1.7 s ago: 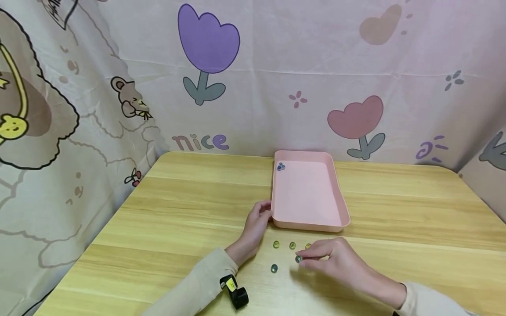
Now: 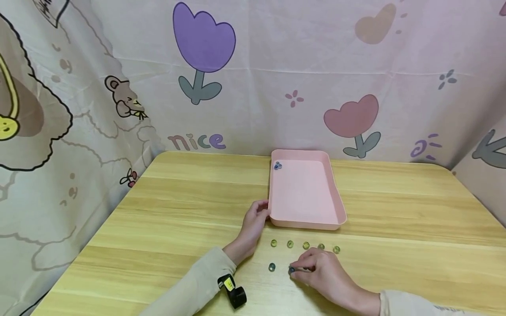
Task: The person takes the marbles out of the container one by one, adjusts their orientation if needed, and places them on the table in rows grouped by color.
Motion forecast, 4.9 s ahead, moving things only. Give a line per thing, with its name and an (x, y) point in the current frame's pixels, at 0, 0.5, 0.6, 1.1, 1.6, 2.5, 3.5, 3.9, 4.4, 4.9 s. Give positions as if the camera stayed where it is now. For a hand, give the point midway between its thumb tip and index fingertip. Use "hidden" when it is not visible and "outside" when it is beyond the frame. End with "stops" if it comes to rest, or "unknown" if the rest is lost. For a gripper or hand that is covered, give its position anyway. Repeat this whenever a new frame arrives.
right hand: (285, 276) (285, 277) (285, 276) (285, 275) (286, 272) (300, 268) (300, 176) (309, 169) (307, 168) (301, 160)

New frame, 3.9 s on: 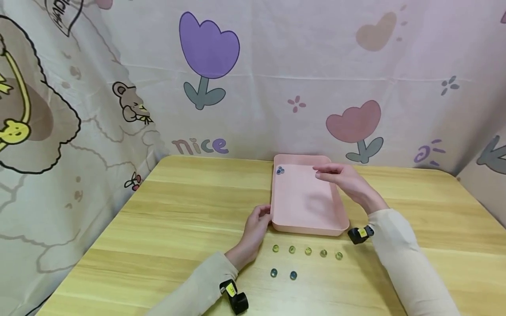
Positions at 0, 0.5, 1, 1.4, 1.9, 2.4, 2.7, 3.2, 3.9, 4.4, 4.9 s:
blue glass marble: (280, 168) (280, 168) (280, 168) (280, 168) (280, 168) (280, 168) (280, 168) (280, 168) (281, 168) (281, 160) (284, 157)
right hand: (311, 173) (309, 172) (303, 164) (291, 164) (285, 165) (280, 167) (280, 169) (278, 173) (278, 170) (278, 162) (280, 158)

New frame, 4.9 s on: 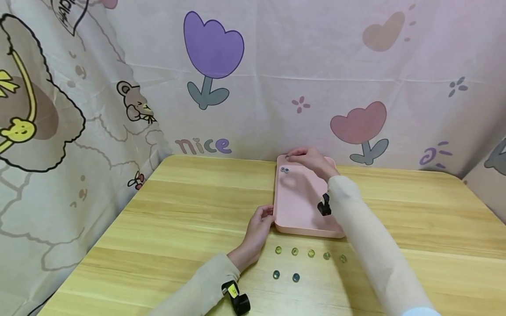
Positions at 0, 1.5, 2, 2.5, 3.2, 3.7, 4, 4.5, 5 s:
blue glass marble: (288, 158) (295, 179) (300, 181) (302, 184) (308, 189) (308, 190) (309, 189) (314, 190) (316, 202)
right hand: (283, 159) (291, 182) (297, 183) (298, 187) (304, 193) (304, 194) (304, 193) (309, 194) (312, 205)

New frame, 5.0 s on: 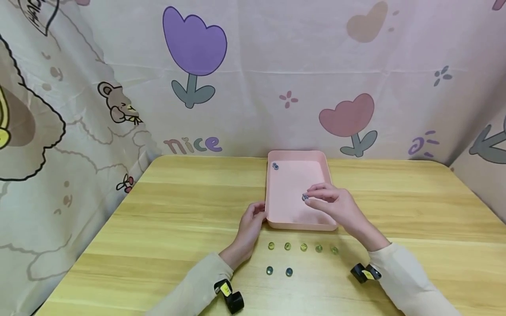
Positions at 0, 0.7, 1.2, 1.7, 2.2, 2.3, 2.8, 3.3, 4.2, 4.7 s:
blue glass marble: (305, 197) (310, 210) (310, 231) (307, 250) (305, 266) (304, 268) stops
right hand: (302, 201) (305, 215) (305, 235) (303, 255) (302, 272) (300, 273) (300, 278) (299, 278) (299, 277) (304, 280)

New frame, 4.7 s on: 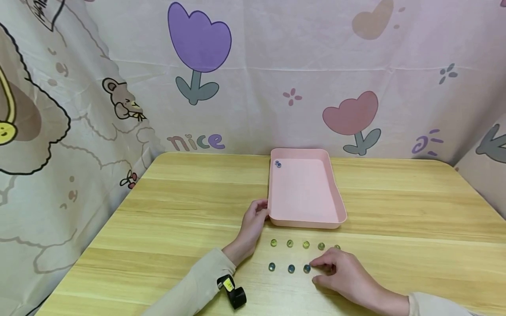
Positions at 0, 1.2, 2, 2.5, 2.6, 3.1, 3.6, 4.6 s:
right hand: (307, 277) (310, 204) (300, 170) (283, 159) (281, 161) (277, 158) (273, 163) (273, 164)

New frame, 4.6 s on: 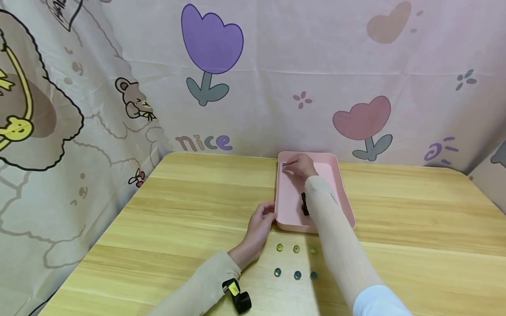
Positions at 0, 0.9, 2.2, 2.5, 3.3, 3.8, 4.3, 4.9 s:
blue glass marble: (284, 164) (293, 144) (303, 174) (305, 186) (314, 218) (320, 233) (323, 240) (327, 246)
right hand: (280, 167) (287, 144) (300, 175) (302, 188) (310, 222) (317, 236) (320, 243) (325, 250)

